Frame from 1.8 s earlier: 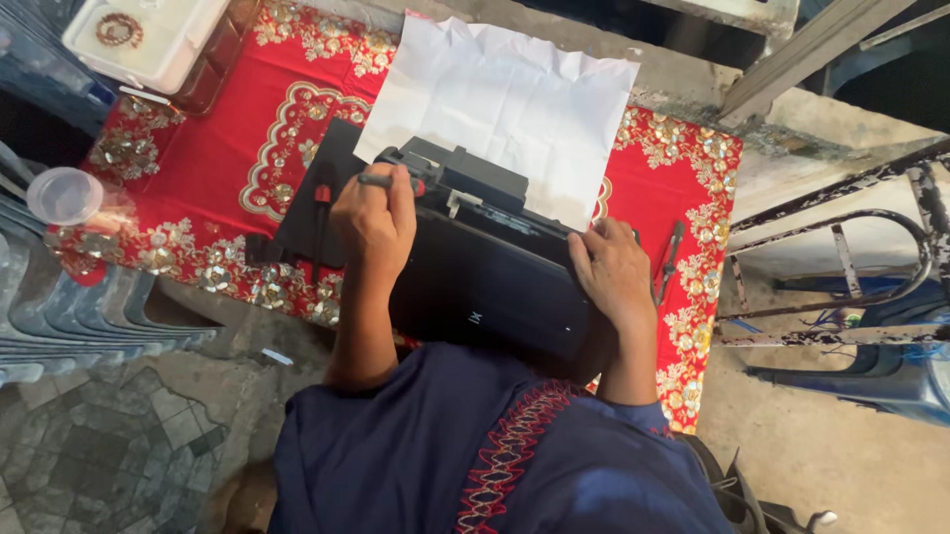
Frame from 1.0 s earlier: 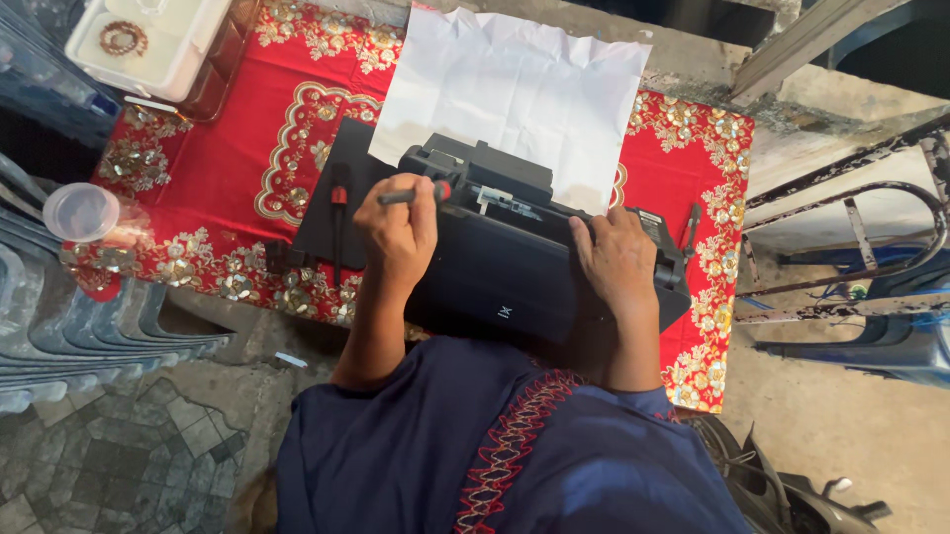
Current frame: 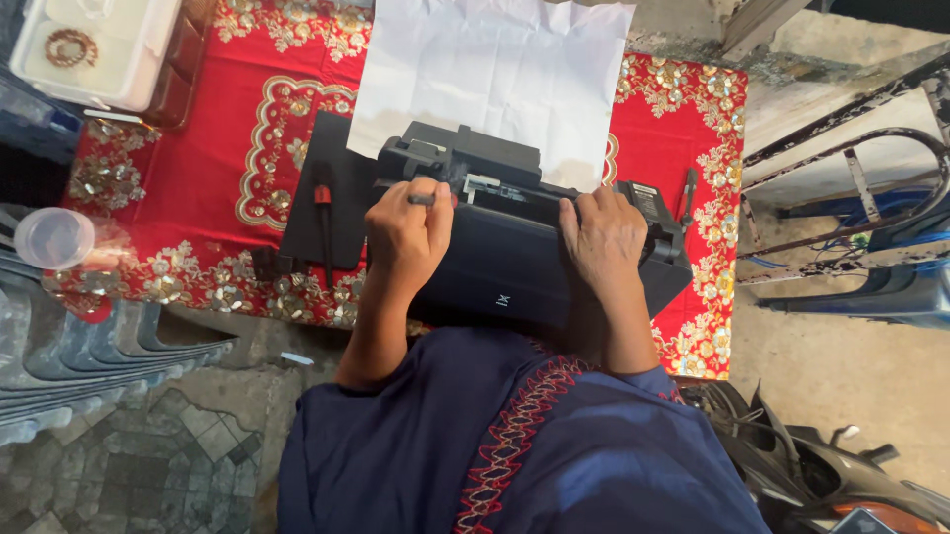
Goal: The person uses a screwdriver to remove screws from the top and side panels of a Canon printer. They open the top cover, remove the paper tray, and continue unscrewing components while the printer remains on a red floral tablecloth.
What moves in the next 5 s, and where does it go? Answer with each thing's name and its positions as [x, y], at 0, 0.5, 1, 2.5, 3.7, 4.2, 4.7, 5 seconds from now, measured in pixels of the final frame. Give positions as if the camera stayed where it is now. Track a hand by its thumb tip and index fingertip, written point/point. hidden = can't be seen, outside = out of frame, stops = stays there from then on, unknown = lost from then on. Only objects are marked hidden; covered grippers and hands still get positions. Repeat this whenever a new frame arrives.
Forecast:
black brush with red collar: [430, 200] [437, 193] [432, 189] [485, 198] [471, 186] [462, 184] [451, 196] [442, 197]
left hand: [441, 192]/[439, 201] [446, 179]/[444, 191] [438, 172]/[436, 182] [491, 183]/[490, 194] [481, 181]/[483, 188] [473, 178]/[474, 189] [464, 189]/[464, 197] [460, 189]/[462, 196]

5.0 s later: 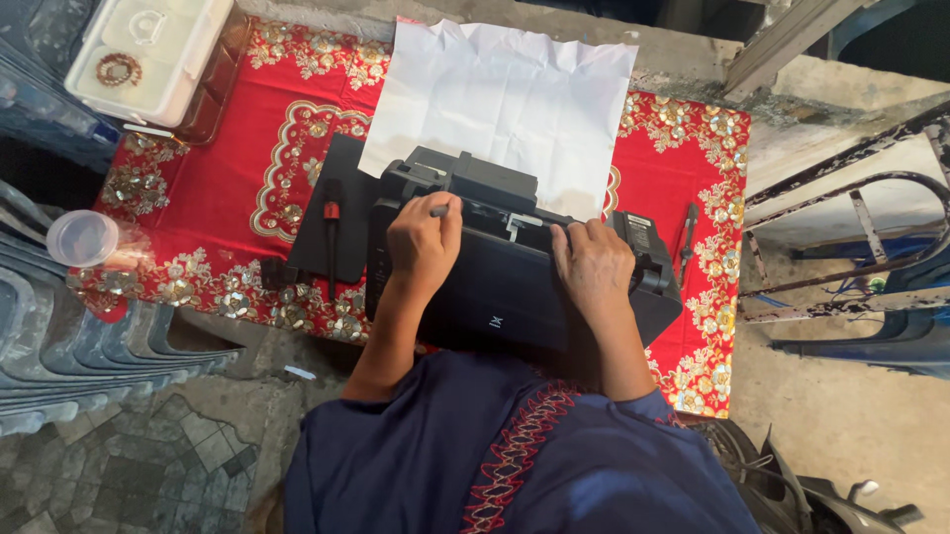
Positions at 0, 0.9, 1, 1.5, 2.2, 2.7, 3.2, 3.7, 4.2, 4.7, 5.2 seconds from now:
black Canon printer: [512, 267] [520, 271] [520, 271] [522, 273] [528, 271] [530, 268] [534, 271] [534, 261] [537, 238] [534, 244] [520, 250]
black brush with red collar: [444, 211] [467, 219] [471, 219] [468, 218] [473, 219] [521, 253] [558, 233] [595, 188] [653, 184] [616, 179] [452, 149]
left hand: [461, 204]/[463, 211] [474, 208]/[476, 215] [479, 212]/[480, 214] [471, 207]/[474, 212] [486, 208]/[486, 210] [539, 233]/[540, 236] [573, 222]/[573, 225] [610, 182]/[610, 188] [665, 190]/[655, 192] [635, 183]/[626, 193] [467, 141]/[470, 151]
right hand: [554, 228]/[572, 242] [554, 229]/[574, 241] [555, 229]/[574, 241] [554, 229]/[575, 241] [565, 238]/[583, 229] [593, 236]/[595, 233] [598, 239]/[607, 229] [586, 246]/[601, 234] [576, 245]/[598, 230] [587, 243]/[603, 227] [573, 217]/[593, 196]

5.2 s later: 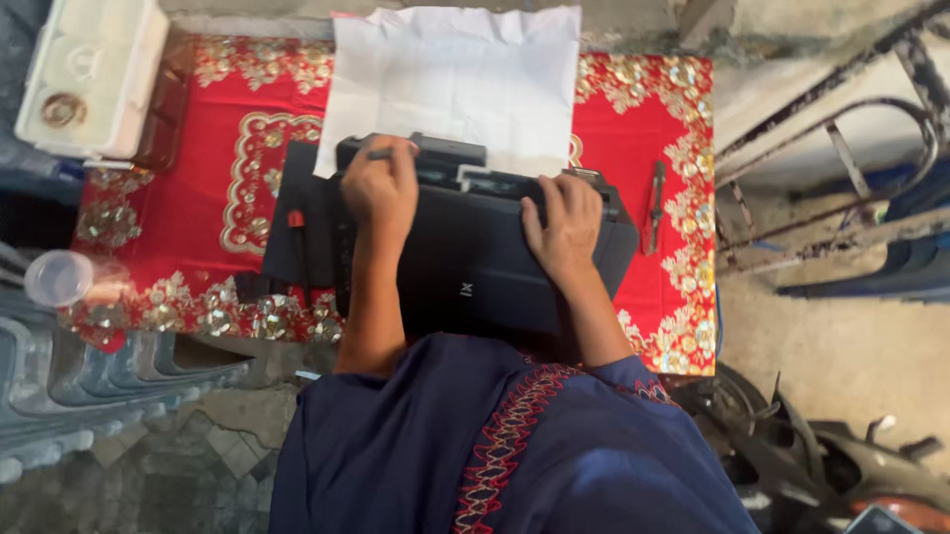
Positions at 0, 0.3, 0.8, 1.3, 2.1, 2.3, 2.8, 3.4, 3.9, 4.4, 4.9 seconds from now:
black Canon printer: [478, 242] [470, 241] [484, 221] [480, 213] [485, 214] [489, 213] [489, 250] [520, 153] stops
black brush with red collar: [390, 153] [352, 159] [356, 171] [331, 159] [333, 230] [325, 222] [301, 229] [343, 146] [339, 155] [393, 225] [454, 231]
left hand: [403, 142]/[410, 151] [353, 149]/[361, 150] [364, 150]/[367, 161] [327, 147]/[336, 151] [350, 217]/[349, 196] [338, 215]/[341, 197] [307, 224]/[318, 208] [346, 132]/[354, 122] [344, 139]/[352, 129] [392, 227]/[408, 223] [445, 225]/[453, 225]
right hand: [527, 201]/[542, 177] [523, 176]/[541, 158] [528, 142]/[542, 135] [549, 156]/[567, 120] [630, 238]/[607, 221] [658, 238]/[627, 219] [714, 270]/[662, 215] [673, 162]/[689, 137] [655, 167]/[705, 136] [522, 207]/[522, 180] [524, 216]/[522, 185]

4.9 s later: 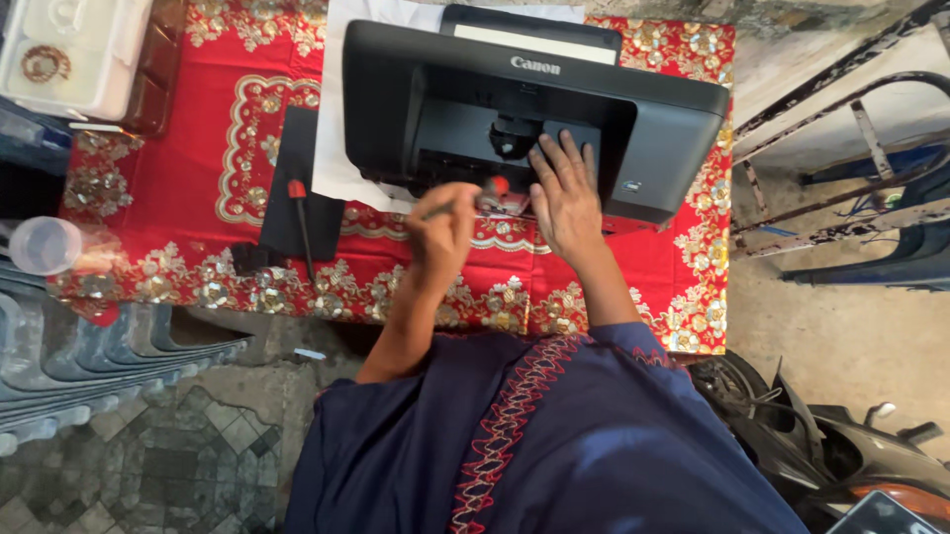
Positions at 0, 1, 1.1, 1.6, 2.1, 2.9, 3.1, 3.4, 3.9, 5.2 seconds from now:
black Canon printer: [527, 122] [522, 119] [520, 120] [498, 106] [504, 109] [492, 109] [494, 111] [495, 108] [497, 110] [515, 103]
black brush with red collar: [463, 200] [386, 216] [435, 233] [360, 201] [380, 208] [384, 225] [381, 238] [369, 220] [388, 227] [395, 216]
left hand: [453, 194]/[462, 194] [379, 213]/[387, 212] [406, 219]/[410, 218] [362, 193]/[368, 189] [374, 200]/[382, 193] [395, 220]/[394, 216] [389, 217]/[391, 217] [375, 216]/[375, 216] [394, 221]/[388, 218] [401, 221]/[399, 217]
right hand: [535, 189]/[533, 156] [522, 200]/[522, 171] [512, 200]/[513, 181] [503, 157]/[503, 153] [494, 176]/[497, 174] [501, 152]/[498, 146] [499, 154]/[498, 150] [503, 156]/[502, 142] [454, 177]/[447, 152] [464, 177]/[465, 163]

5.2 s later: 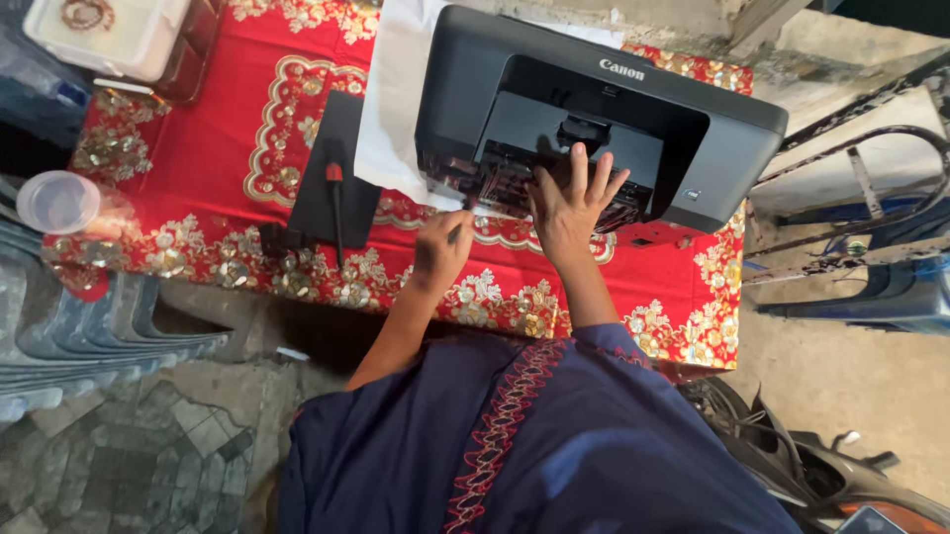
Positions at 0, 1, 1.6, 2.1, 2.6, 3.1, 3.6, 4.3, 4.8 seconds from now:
black Canon printer: [594, 128] [594, 129] [595, 136] [591, 135] [585, 134] [589, 139] [589, 136] [573, 141] [582, 138]
black brush with red collar: [462, 220] [470, 211] [474, 219] [468, 223] [476, 210] [491, 207] [514, 209] [575, 231] [596, 236]
left hand: [466, 226]/[465, 221] [476, 222]/[474, 219] [477, 218]/[475, 211] [477, 218]/[474, 211] [479, 209]/[474, 211] [494, 210]/[490, 215] [534, 214]/[531, 220] [579, 219]/[580, 217] [606, 236]/[605, 234]
right hand: [531, 190]/[537, 177] [530, 191]/[538, 175] [530, 188]/[537, 172] [532, 189]/[540, 172] [546, 198]/[558, 175] [576, 209]/[593, 185] [582, 211]/[598, 187] [598, 233]/[607, 202] [613, 253]/[625, 220]

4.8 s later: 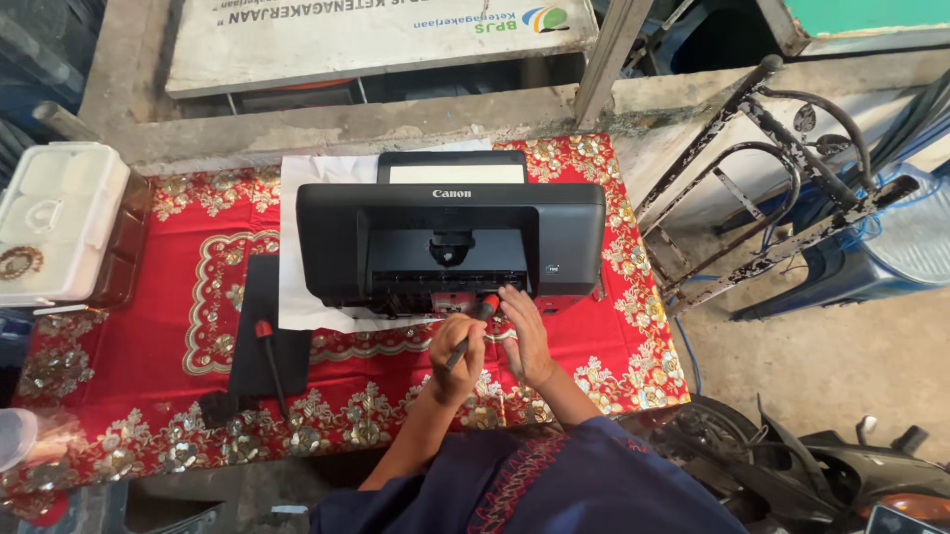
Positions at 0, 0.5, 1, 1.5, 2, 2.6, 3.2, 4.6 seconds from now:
black brush with red collar: [472, 329] [477, 332] [467, 351] [448, 370] [462, 349] [438, 353] [468, 369] [437, 337]
left hand: [482, 326]/[479, 326] [483, 332]/[480, 330] [469, 347]/[470, 344] [453, 365]/[453, 357] [465, 343]/[468, 339] [440, 347]/[442, 343] [471, 371]/[471, 363] [438, 340]/[443, 330]
right hand: [506, 334]/[505, 302] [501, 339]/[503, 308] [501, 347]/[507, 318] [505, 348]/[503, 317] [493, 326]/[492, 308] [499, 322]/[493, 310] [507, 311]/[500, 295] [475, 303]/[484, 287]

